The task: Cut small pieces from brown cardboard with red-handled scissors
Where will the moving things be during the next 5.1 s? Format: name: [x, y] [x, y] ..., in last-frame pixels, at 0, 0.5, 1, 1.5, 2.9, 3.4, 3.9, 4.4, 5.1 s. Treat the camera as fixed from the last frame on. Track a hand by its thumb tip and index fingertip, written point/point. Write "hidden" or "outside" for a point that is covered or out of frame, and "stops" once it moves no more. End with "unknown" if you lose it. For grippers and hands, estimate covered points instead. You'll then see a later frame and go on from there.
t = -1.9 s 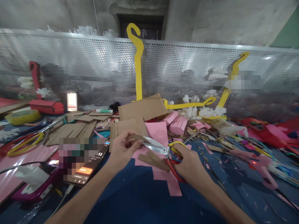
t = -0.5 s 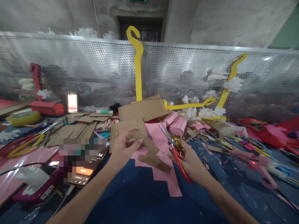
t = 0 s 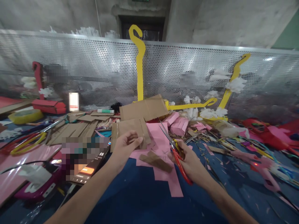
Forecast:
red and yellow handled scissors: [174, 148] [171, 151] [171, 150] [168, 155] [167, 156] [165, 155] stops
narrow brown cardboard strip: [138, 142] [143, 136] [144, 144] [146, 140] [138, 136] [138, 134] [137, 138] stops
left hand: [142, 138]/[139, 135] [145, 138]/[143, 130] [144, 137]/[139, 145] [146, 139]/[146, 136] [143, 135]/[140, 129] [148, 144]/[148, 141] [150, 149]/[151, 146] [149, 150]/[152, 147] [150, 149]/[153, 147]
right hand: [169, 153]/[173, 151] [168, 155]/[173, 154] [168, 156]/[174, 155] [164, 163]/[169, 157] [164, 164]/[168, 158] [166, 162]/[167, 156] [167, 163]/[167, 155] [167, 163]/[167, 157] [173, 162]/[174, 164]

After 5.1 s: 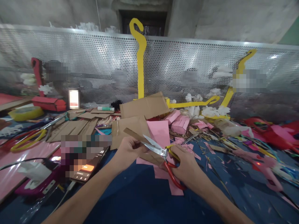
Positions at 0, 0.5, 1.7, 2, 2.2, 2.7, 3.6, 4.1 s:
narrow brown cardboard strip: [138, 137] [139, 135] [143, 141] [144, 138] [144, 138] [144, 138] [147, 142] [147, 143]
left hand: [150, 148]/[153, 145] [148, 144]/[151, 141] [149, 150]/[155, 150] [146, 141]/[148, 140] [147, 141]/[148, 141] [146, 141]/[148, 141] [149, 145]/[151, 145] [150, 147]/[153, 147]
right hand: [174, 161]/[174, 163] [169, 160]/[175, 161] [170, 160]/[170, 159] [171, 159]/[174, 160] [171, 158]/[174, 160] [170, 160]/[175, 164] [168, 163]/[170, 162] [166, 162]/[174, 163]

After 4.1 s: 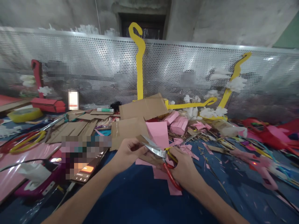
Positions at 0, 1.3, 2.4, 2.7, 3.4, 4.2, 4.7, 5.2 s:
red and yellow handled scissors: [165, 156] [166, 153] [166, 154] [166, 154] [165, 154] [165, 155] [173, 151] [177, 149]
left hand: [149, 148]/[152, 148] [146, 141]/[149, 142] [147, 144]/[149, 146] [147, 144]/[149, 146] [149, 147]/[152, 148] [150, 148]/[152, 150] [147, 143]/[147, 143] [148, 146]/[150, 147]
right hand: [165, 163]/[173, 163] [163, 160]/[168, 156] [166, 158]/[172, 161] [166, 159]/[172, 161] [162, 162]/[168, 159] [165, 160]/[171, 161] [163, 155]/[171, 155] [164, 158]/[167, 153]

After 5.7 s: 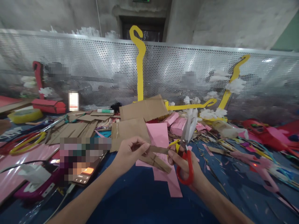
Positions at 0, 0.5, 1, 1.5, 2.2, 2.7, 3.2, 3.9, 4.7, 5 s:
red and yellow handled scissors: [183, 149] [185, 148] [184, 148] [184, 149] [181, 150] [179, 151] [178, 153] [176, 153] [173, 154] [170, 155]
narrow brown cardboard strip: [154, 149] [155, 150] [155, 150] [155, 152] [154, 152] [154, 153] [153, 156] [154, 158] stops
left hand: [148, 145]/[147, 150] [150, 147]/[148, 150] [150, 149]/[150, 152] [153, 152]/[153, 153] [153, 152]/[153, 154] [155, 153]/[154, 155] [156, 157]/[157, 158] [159, 158]/[159, 161] [159, 160]/[162, 163] [159, 160]/[159, 167]
right hand: [170, 151]/[171, 153] [170, 150]/[172, 152] [169, 151]/[171, 152] [169, 151]/[171, 152] [166, 153]/[168, 154] [165, 154]/[166, 157] [164, 158]/[165, 160] [161, 162]/[165, 163] [161, 163]/[164, 164] [159, 166]/[161, 167]

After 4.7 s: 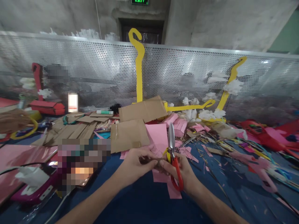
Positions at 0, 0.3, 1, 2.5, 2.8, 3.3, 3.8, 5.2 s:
red and yellow handled scissors: [172, 156] [170, 156] [169, 156] [176, 154] [176, 154] [174, 155] [176, 153] [178, 151]
narrow brown cardboard strip: [155, 159] [155, 159] [155, 159] [152, 155] [152, 154] [151, 155] [151, 154] [154, 151]
right hand: [160, 165]/[163, 165] [158, 167]/[161, 168] [158, 168]/[163, 169] [164, 156]/[165, 163] [163, 157]/[165, 163] [161, 159]/[163, 166] [162, 160]/[164, 163] [164, 154]/[166, 160]

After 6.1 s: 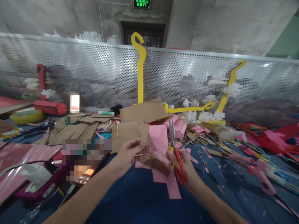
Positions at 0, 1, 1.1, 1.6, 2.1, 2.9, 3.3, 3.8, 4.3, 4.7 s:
red and yellow handled scissors: [174, 151] [165, 155] [165, 155] [166, 157] stops
narrow brown cardboard strip: [142, 151] [136, 137] stops
left hand: [148, 144]/[145, 147] [147, 146]/[146, 143] [147, 148]/[148, 145] [148, 149]/[148, 151] stops
right hand: [167, 152]/[168, 156] [165, 162]/[167, 157] [166, 162]/[167, 155] [167, 164]/[170, 158] [167, 164]/[170, 158] [166, 164]/[172, 159] [167, 164]/[172, 159] [168, 164]/[172, 160] [169, 165]/[173, 163] [168, 164]/[173, 164]

